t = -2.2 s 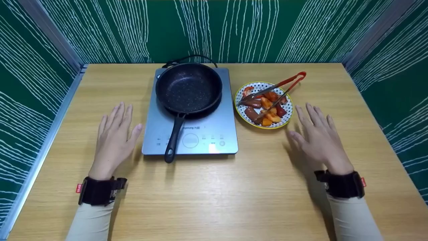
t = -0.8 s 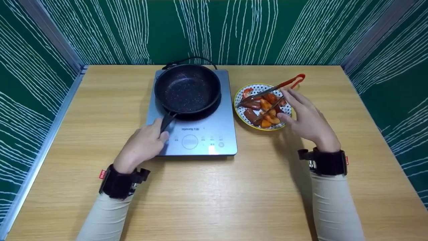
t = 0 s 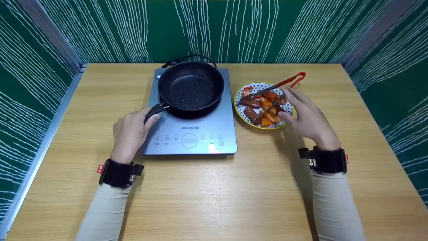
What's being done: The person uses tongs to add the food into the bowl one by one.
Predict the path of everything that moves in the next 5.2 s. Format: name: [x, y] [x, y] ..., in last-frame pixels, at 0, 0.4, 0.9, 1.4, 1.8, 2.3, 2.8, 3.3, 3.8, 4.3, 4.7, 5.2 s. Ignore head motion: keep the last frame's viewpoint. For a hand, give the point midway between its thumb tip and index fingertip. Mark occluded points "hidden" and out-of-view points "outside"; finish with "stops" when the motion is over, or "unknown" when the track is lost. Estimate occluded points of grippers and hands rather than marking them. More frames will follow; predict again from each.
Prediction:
metal tongs with red handle: [275, 93] [275, 93] [275, 93] [275, 92] [277, 94] [282, 91] [292, 96] [296, 116] [291, 123] [288, 121] [290, 123] [293, 121]
right hand: [288, 98] [293, 93] [291, 89] [285, 92] [287, 95] [296, 93] [303, 100] [301, 117] [294, 124] [292, 124] [295, 125] [296, 123]

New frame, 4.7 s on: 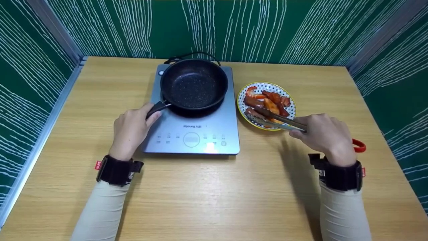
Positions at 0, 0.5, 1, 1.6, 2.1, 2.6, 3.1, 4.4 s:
metal tongs with red handle: [296, 125] [298, 123] [299, 121] [296, 111] [259, 90] [235, 80] [229, 78] [230, 76]
brown sausage piece: [254, 114] [255, 113] [256, 110] [249, 93] [214, 75] [196, 75] stops
right hand: [299, 127] [300, 126] [303, 122] [300, 111] [268, 93] [241, 81] [236, 79] [238, 75]

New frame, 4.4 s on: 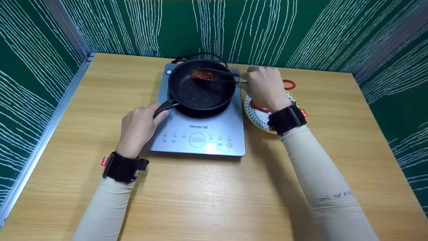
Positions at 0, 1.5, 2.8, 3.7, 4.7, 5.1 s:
metal tongs with red handle: [238, 78] [305, 112] [301, 117] [303, 112] [296, 103] [280, 102]
glossy brown sausage piece: [259, 106] [259, 106] [259, 106] [262, 97] [252, 80] [235, 81]
right hand: [246, 78] [307, 112] [304, 118] [307, 112] [302, 102] [287, 103]

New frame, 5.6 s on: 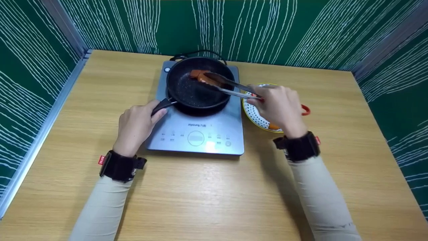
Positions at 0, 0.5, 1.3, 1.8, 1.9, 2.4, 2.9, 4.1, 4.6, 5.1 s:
metal tongs with red handle: [247, 92] [232, 89] [225, 84] [231, 85] [233, 85] [271, 87] [303, 100] [299, 110] stops
glossy brown sausage piece: [208, 80] [194, 81] stops
right hand: [256, 94] [237, 89] [231, 83] [237, 84] [240, 84] [278, 87] [310, 99] [304, 112] stops

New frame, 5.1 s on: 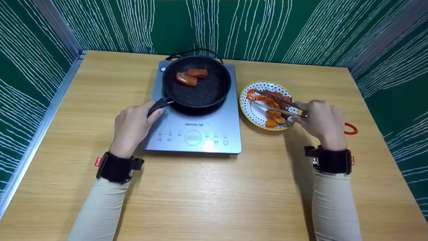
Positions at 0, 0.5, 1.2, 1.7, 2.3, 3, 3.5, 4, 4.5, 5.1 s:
metal tongs with red handle: [296, 110] [294, 112] [295, 110] [296, 110] [296, 111] [302, 107] [300, 100] [251, 95] [227, 94] [221, 96]
orange shrimp: [253, 96] [250, 98] [251, 92] [252, 93] [251, 95] [256, 89] [248, 78] [198, 84] [182, 88] [179, 88]
right hand: [301, 110] [297, 111] [299, 110] [300, 110] [300, 109] [305, 104] [302, 97] [257, 93] [238, 94] [226, 92]

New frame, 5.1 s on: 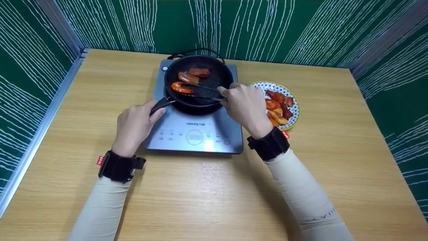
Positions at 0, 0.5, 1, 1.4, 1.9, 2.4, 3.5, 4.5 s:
metal tongs with red handle: [223, 96] [223, 95] [230, 96] [237, 95] [247, 93] [306, 101] [319, 121] [310, 117]
right hand: [229, 92] [227, 94] [234, 94] [243, 95] [252, 92] [308, 99] [323, 121] [313, 117]

